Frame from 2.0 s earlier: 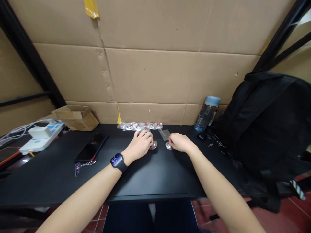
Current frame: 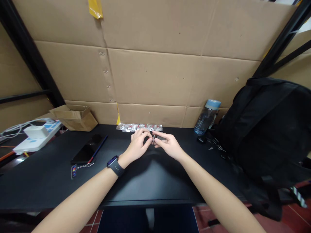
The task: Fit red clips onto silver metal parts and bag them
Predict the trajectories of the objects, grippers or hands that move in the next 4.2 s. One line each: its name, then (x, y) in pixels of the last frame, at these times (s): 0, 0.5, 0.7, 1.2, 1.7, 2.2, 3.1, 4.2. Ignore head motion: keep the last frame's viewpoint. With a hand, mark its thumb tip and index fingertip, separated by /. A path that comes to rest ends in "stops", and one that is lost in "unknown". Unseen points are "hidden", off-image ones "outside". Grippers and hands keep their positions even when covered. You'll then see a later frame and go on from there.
silver metal disc: (154, 138) (154, 140) (155, 139) (163, 131) (159, 139) (160, 146) (168, 151) (156, 143)
round part with red clip: (153, 138) (154, 139) (154, 138) (164, 130) (156, 141) (158, 146) (170, 147) (156, 141)
small clear plastic bag: (164, 138) (164, 138) (164, 138) (164, 138) (160, 142) (157, 151) (157, 145) (154, 149)
left hand: (152, 138)/(151, 140) (152, 139)/(152, 140) (151, 138)/(151, 138) (145, 134)/(146, 132) (145, 135)/(147, 134) (141, 152)/(154, 156) (153, 163)/(161, 156) (146, 159)/(154, 158)
right hand: (155, 140)/(153, 132) (156, 138)/(152, 133) (157, 137)/(153, 132) (165, 133)/(165, 124) (159, 139)/(157, 135) (161, 139)/(158, 135) (169, 156)/(170, 150) (156, 145)/(158, 139)

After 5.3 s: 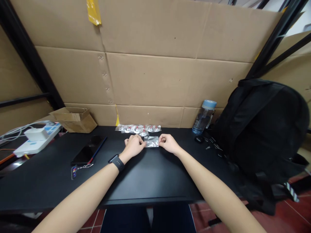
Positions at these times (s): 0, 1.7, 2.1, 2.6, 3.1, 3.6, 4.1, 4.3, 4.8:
silver metal disc: (152, 142) (129, 132) (130, 133) (131, 134) (126, 134) stops
small clear plastic bag: (152, 142) (128, 132) (129, 133) (130, 133) (125, 134) stops
left hand: (146, 142)/(143, 147) (124, 132)/(123, 132) (126, 132)/(123, 127) (131, 137)/(134, 130) (148, 158)/(156, 147) (145, 158)/(151, 147) stops
right hand: (159, 144)/(159, 143) (160, 143)/(160, 145) (159, 145)/(159, 146) (159, 146)/(158, 146) (160, 149)/(160, 140) stops

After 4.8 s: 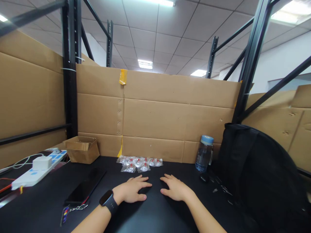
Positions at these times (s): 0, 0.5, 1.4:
left hand: (144, 200)/(153, 185) (143, 182)/(147, 176) (143, 181)/(147, 174)

